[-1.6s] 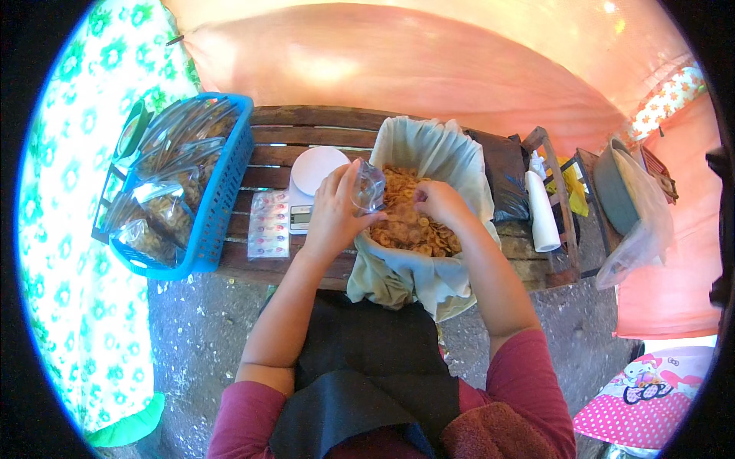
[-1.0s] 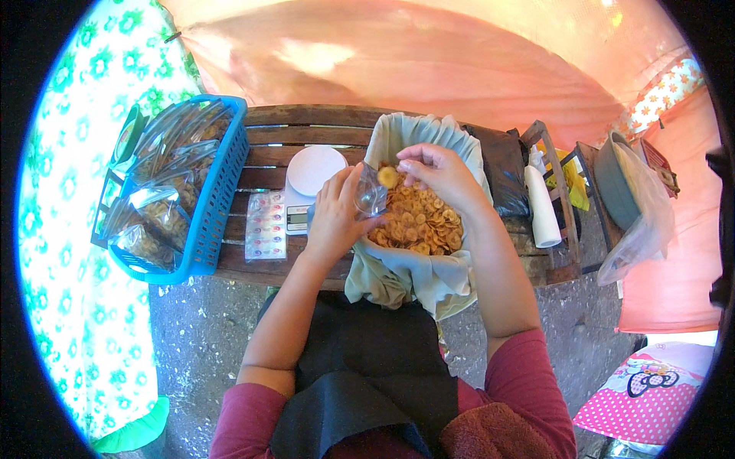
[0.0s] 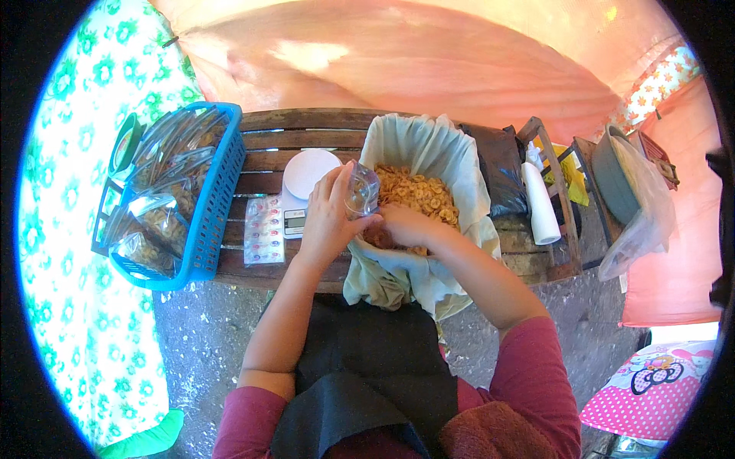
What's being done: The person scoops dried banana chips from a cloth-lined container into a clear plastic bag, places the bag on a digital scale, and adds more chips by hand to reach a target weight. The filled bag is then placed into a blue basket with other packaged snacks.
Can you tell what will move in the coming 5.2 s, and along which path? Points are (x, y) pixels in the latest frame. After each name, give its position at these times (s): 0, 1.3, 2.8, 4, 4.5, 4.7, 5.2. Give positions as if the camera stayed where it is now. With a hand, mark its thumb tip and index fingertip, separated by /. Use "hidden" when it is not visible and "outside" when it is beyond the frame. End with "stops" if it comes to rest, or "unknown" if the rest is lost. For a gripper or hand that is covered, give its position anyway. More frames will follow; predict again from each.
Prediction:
right hand: (387, 234)/(375, 227) (439, 183)/(435, 173) (437, 180)/(434, 174) (406, 218)/(400, 209) (404, 184)/(403, 175) (428, 216)/(428, 207) (393, 181)/(395, 181)

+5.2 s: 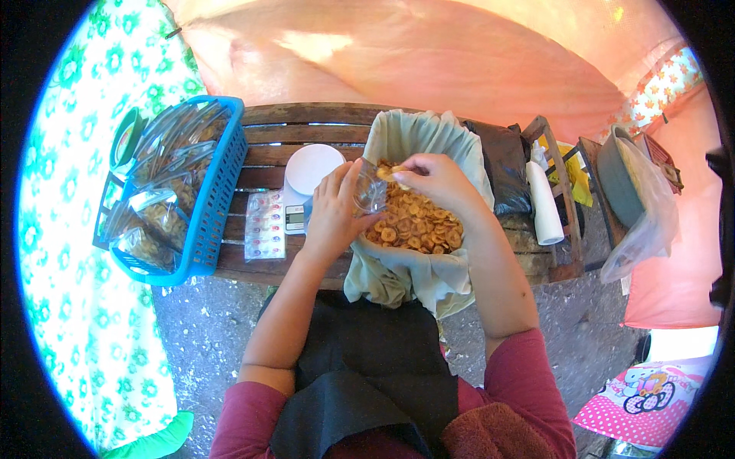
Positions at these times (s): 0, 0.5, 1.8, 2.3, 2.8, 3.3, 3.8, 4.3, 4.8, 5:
banana chip: hidden hidden hidden hidden hidden hidden hidden (423, 190) (369, 168) hidden
right hand: (396, 178)/(398, 178) (424, 169)/(432, 174) (407, 194)/(410, 180) (414, 219)/(421, 189) (437, 188)/(434, 171) (419, 202)/(420, 191) (417, 190)/(418, 187) (435, 191)/(428, 182) (402, 167)/(391, 156) (412, 183)/(414, 175)

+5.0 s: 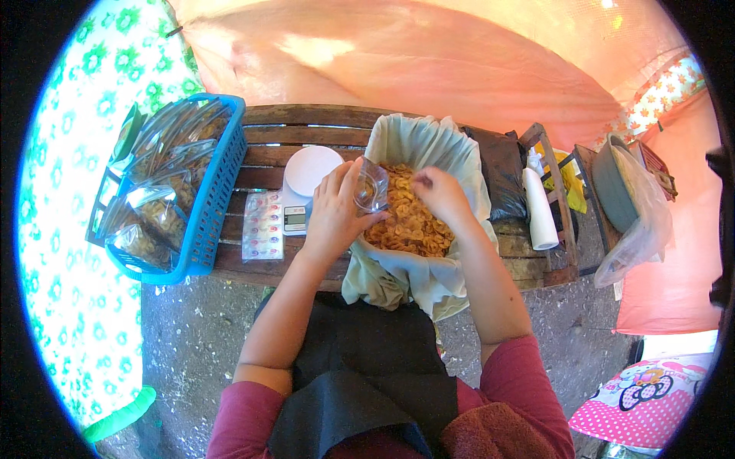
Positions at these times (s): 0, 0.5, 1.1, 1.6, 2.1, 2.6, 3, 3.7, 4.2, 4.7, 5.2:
clear plastic bag: (371, 187) (375, 188) (375, 189) (372, 187) (362, 183) (348, 180) (362, 185) (363, 181) (369, 180) (371, 183) (375, 187)
left hand: (379, 216)/(359, 158) (382, 218)/(364, 160) (381, 219)/(362, 161) (380, 218)/(362, 159) (374, 211)/(351, 156) (361, 210)/(334, 154) (373, 213)/(350, 156) (375, 210)/(352, 153) (377, 207)/(356, 151) (380, 210)/(360, 154) (382, 214)/(366, 158)
right hand: (411, 187)/(413, 179) (415, 173)/(416, 174) (421, 179)/(421, 173) (419, 161)/(412, 151) (419, 204)/(423, 184) (412, 176)/(408, 172) (420, 167)/(415, 160) (427, 173)/(421, 165) (403, 158)/(397, 150) (424, 195)/(421, 191) (407, 173)/(399, 171)

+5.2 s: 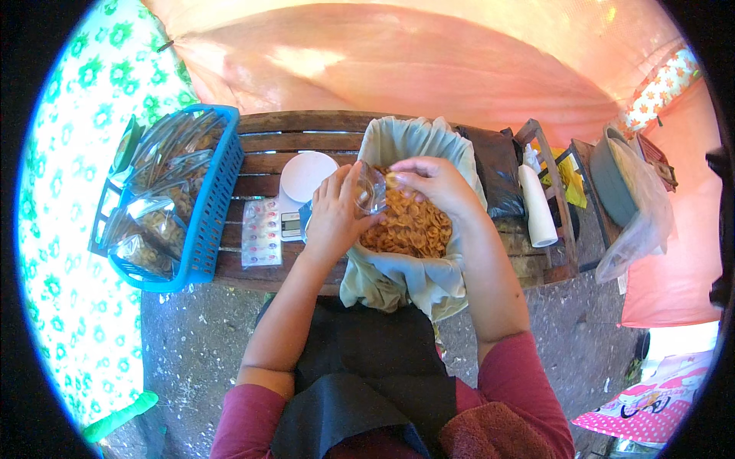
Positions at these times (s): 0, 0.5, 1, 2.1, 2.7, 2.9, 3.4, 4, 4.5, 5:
clear plastic bag: (369, 190) (362, 189) (368, 190) (363, 191) (367, 186) (364, 188) (368, 187) (364, 189) (353, 184) (350, 183)
left hand: (377, 218)/(358, 162) (372, 217)/(350, 161) (377, 217)/(356, 162) (372, 219)/(350, 163) (376, 213)/(354, 159) (375, 216)/(352, 161) (375, 215)/(355, 160) (374, 215)/(351, 162) (366, 211)/(338, 157) (362, 209)/(336, 158)
right hand: (399, 176)/(392, 174) (407, 201)/(401, 195) (405, 162)/(394, 161) (410, 189)/(406, 183) (401, 162)/(398, 160) (414, 192)/(416, 188) (397, 165)/(388, 163) (400, 230)/(426, 204) (413, 184)/(411, 175) (417, 186)/(411, 181)

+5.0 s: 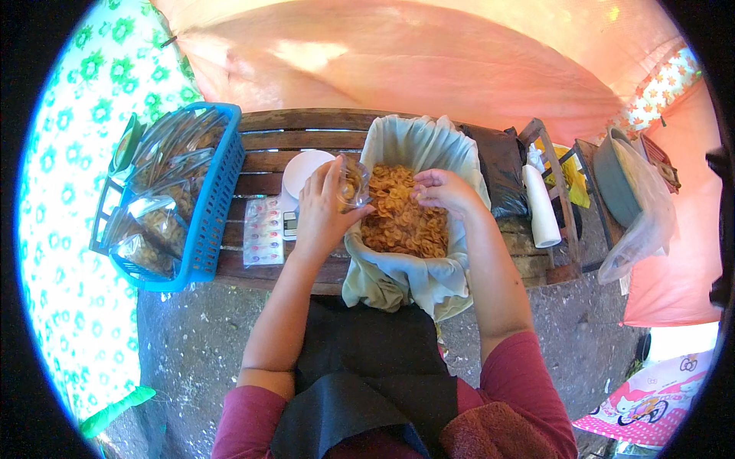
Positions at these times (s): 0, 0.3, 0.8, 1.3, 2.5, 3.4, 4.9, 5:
clear plastic bag: (353, 182) (358, 184) (367, 188) (361, 184) (368, 186) (356, 183) (344, 179) (345, 179)
right hand: (420, 185)/(415, 180) (431, 205)/(431, 197) (405, 168)/(404, 165) (415, 198)/(420, 195) (392, 168)/(392, 167) (413, 205)/(418, 197) (408, 230)/(435, 214) (406, 231)/(435, 214)

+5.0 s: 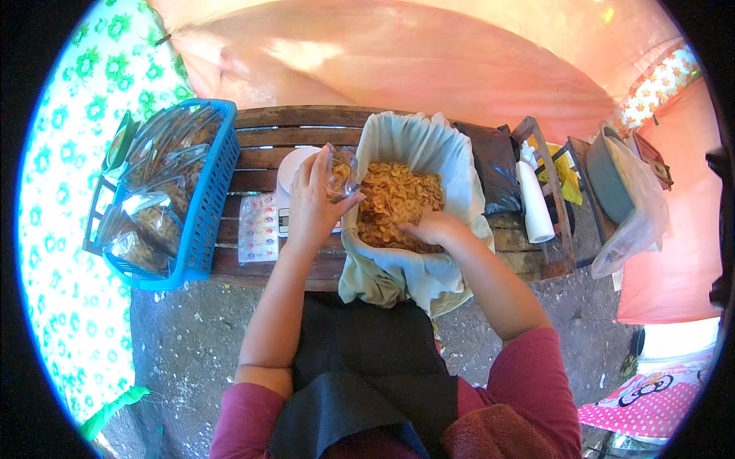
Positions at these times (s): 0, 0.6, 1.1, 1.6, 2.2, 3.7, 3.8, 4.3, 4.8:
clear plastic bag: (341, 174) (340, 176) (334, 178) (338, 179) (351, 182) (359, 187) (360, 187) (348, 177) (353, 183)
small bunch of banana chips: hidden hidden hidden (417, 209) (418, 189) (414, 176) (395, 166) hidden hidden
left hand: (358, 196)/(327, 144) (357, 199)/(324, 148) (352, 200)/(317, 150) (352, 202)/(322, 152) (364, 209)/(337, 155) (369, 215)/(344, 160) (370, 214)/(345, 159) (364, 204)/(332, 151) (365, 210)/(338, 157)
right hand: (401, 227)/(430, 211) (399, 230)/(425, 213) (409, 170)/(409, 167) (420, 214)/(417, 200) (422, 189)/(419, 188) (418, 175)/(411, 164) (400, 172)/(394, 158) (387, 213)/(386, 201) (402, 181)/(395, 177)

